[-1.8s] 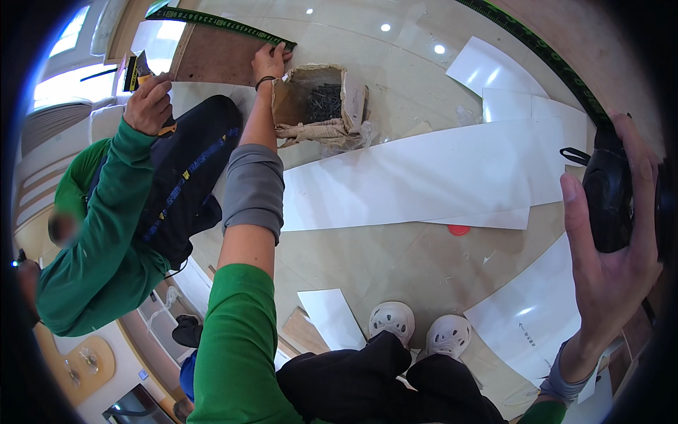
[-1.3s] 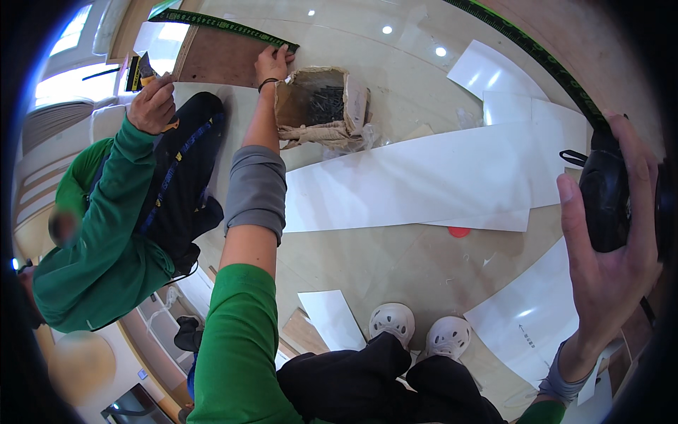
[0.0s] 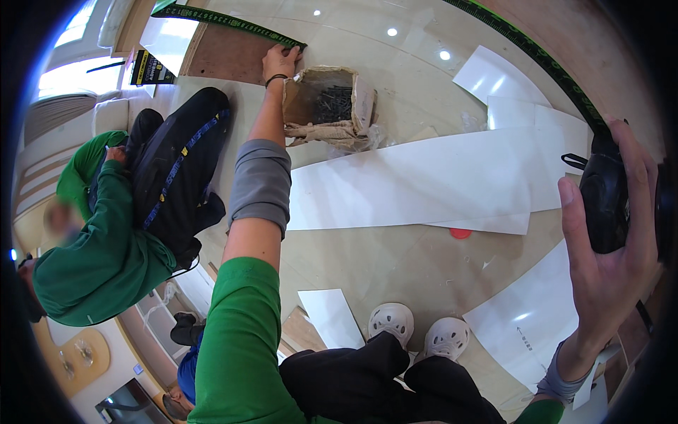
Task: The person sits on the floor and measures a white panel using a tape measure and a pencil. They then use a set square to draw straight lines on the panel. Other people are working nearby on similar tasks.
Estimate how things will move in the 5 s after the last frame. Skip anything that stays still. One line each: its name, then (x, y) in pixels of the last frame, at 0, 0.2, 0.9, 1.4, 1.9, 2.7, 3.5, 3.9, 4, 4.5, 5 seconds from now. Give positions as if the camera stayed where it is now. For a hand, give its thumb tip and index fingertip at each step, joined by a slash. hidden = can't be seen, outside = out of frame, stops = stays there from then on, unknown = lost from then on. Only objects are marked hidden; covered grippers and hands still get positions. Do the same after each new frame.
black tape measure with green blade: (607, 195) (601, 190) (599, 199) (538, 331) (411, 375) (351, 348) (431, 407) (430, 403) (430, 404) (399, 386) (406, 383)
small white rectangular panel: (332, 320) (332, 320) (332, 320) (332, 320) (332, 320) (332, 320) (341, 348) (345, 356) (344, 361) (348, 423) (348, 423)
left hand: (299, 47)/(292, 50) (299, 48)/(291, 51) (297, 46)/(290, 51) (286, 164)/(270, 163) (263, 395)/(259, 390) (289, 386)/(278, 384) (365, 329)/(332, 326) (355, 319)/(328, 311) (343, 320)/(329, 309) (337, 365)/(325, 355) (335, 353)/(322, 341)
right hand: (583, 183)/(605, 128) (579, 179)/(599, 124) (589, 201)/(613, 149) (567, 283)/(588, 251) (502, 243)/(483, 217) (352, 356)/(348, 337) (422, 404)/(430, 392) (424, 401)/(431, 389) (421, 403)/(428, 390) (386, 385)/(393, 377) (390, 383)/(401, 373)

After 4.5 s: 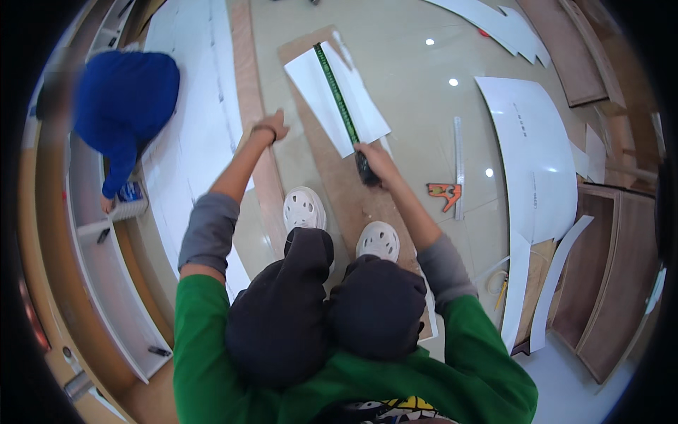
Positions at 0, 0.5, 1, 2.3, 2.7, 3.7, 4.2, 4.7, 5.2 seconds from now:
black tape measure with green blade: (367, 169) (376, 170) (398, 198) (389, 193) (386, 193) (382, 212) (377, 212) (377, 225) (382, 221)
small white rectangular panel: (337, 99) (337, 99) (337, 99) (346, 107) (350, 116) (334, 135) (331, 127) (337, 134) (338, 143)
left hand: (292, 125)/(283, 112) (316, 92)/(308, 79) (341, 102)/(318, 81) (302, 95)/(289, 85) (309, 90)/(292, 76) (293, 94)/(287, 90) (321, 111)/(310, 92) (329, 116)/(326, 100) (329, 116)/(325, 96)
right hand: (360, 146)/(363, 154) (363, 151)/(370, 159) (383, 182)/(392, 184) (376, 179)/(387, 182) (375, 182)/(387, 183) (371, 198)/(384, 199) (366, 198)/(380, 201) (366, 209)/(378, 213) (372, 207)/(384, 208)

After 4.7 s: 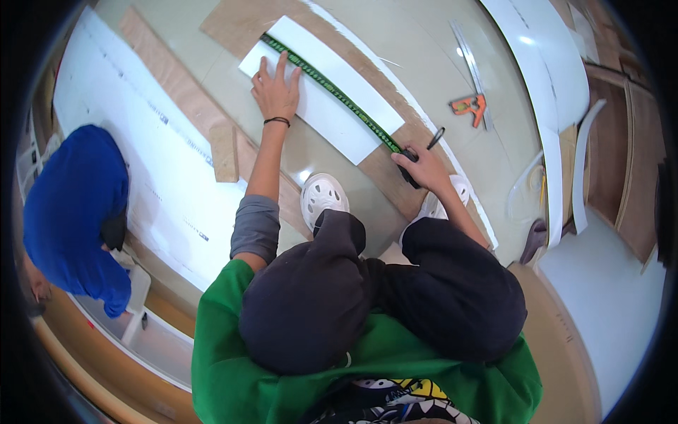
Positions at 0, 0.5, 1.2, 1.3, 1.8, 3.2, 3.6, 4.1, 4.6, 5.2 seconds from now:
black tape measure with green blade: (410, 166) (413, 161) (409, 150) (406, 148) (392, 145) (422, 156) (421, 159) (415, 156) stops
yellow pencil: (543, 189) (543, 189) (543, 189) (543, 189) (537, 193) (313, 149) (343, 114) (339, 116) (341, 123) (330, 108)
left hand: (298, 70)/(284, 55) (297, 71)/(280, 51) (356, 45)/(353, 30) (433, 69)/(437, 62) (531, 188)/(530, 185) (309, 128)/(315, 125) (344, 122)/(348, 119) (340, 121)/(345, 123) (346, 119)/(341, 119) (341, 104)/(330, 101)
right hand: (393, 155)/(403, 151) (398, 151)/(406, 143) (398, 147)/(403, 139) (397, 147)/(401, 139) (390, 139)/(390, 132) (409, 150)/(418, 142) (410, 153)/(420, 145) (402, 149)/(412, 142) stops

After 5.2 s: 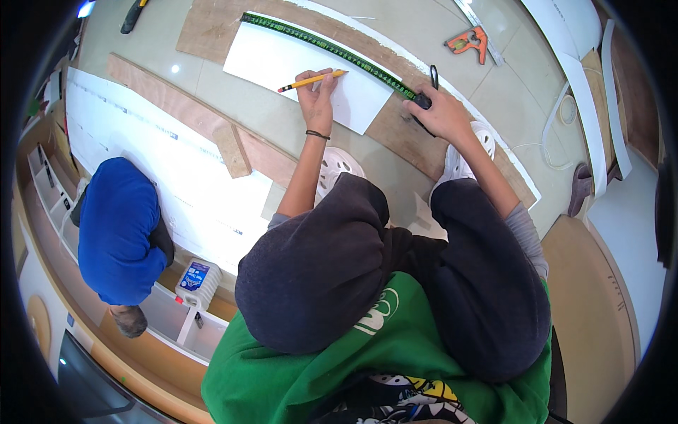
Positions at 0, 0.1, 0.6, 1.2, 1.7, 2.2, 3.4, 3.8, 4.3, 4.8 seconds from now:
black tape measure with green blade: (422, 106) (422, 106) (422, 107) (423, 106) (421, 106) (421, 106) (421, 110) (421, 108) (421, 106) (408, 129)
yellow pencil: (312, 81) (314, 78) (323, 75) (325, 74) (331, 50) (339, 50) (339, 54) (341, 50) (329, 52) (251, 128)
left hand: (327, 74)/(317, 74) (330, 72)/(318, 71) (337, 70)/(329, 68) (340, 71)/(331, 67) (349, 52)/(340, 47) (351, 54)/(344, 50) (350, 56)/(343, 52) (354, 54)/(346, 48) (342, 53)/(336, 50) (263, 114)/(255, 119)

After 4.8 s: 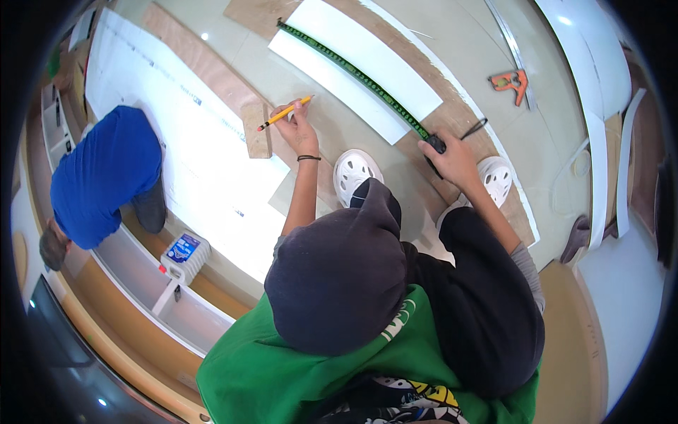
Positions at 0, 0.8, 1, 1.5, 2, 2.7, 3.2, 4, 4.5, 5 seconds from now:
yellow pencil: (285, 112) (308, 92) (305, 92) (306, 83) (308, 74) (305, 67) (316, 51) (324, 42) (271, 81) (297, 87)
left hand: (297, 102)/(287, 105) (320, 86)/(310, 89) (319, 82)/(308, 85) (319, 73)/(307, 76) (321, 66)/(310, 68) (318, 63)/(301, 63) (338, 58)/(314, 56) (344, 57)/(312, 52) (283, 77)/(278, 80) (311, 84)/(304, 83)

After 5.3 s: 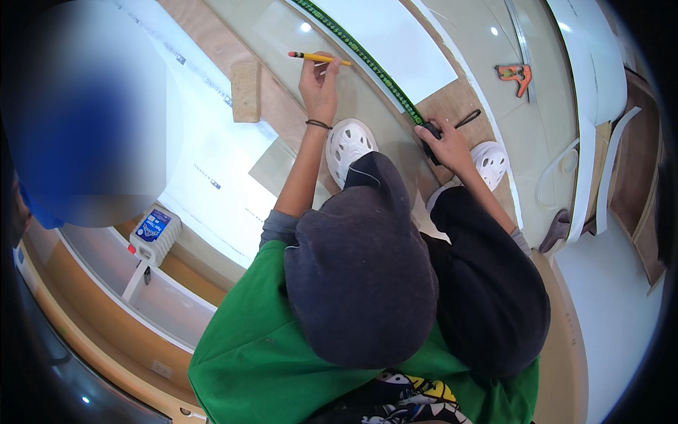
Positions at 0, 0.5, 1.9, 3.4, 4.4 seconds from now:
yellow pencil: (320, 58) (350, 69) (352, 67) (358, 67) (351, 64)
left hand: (337, 59)/(328, 55) (361, 72)/(361, 69) (362, 70)/(362, 69) (366, 72)/(364, 68) (361, 69)/(359, 66)

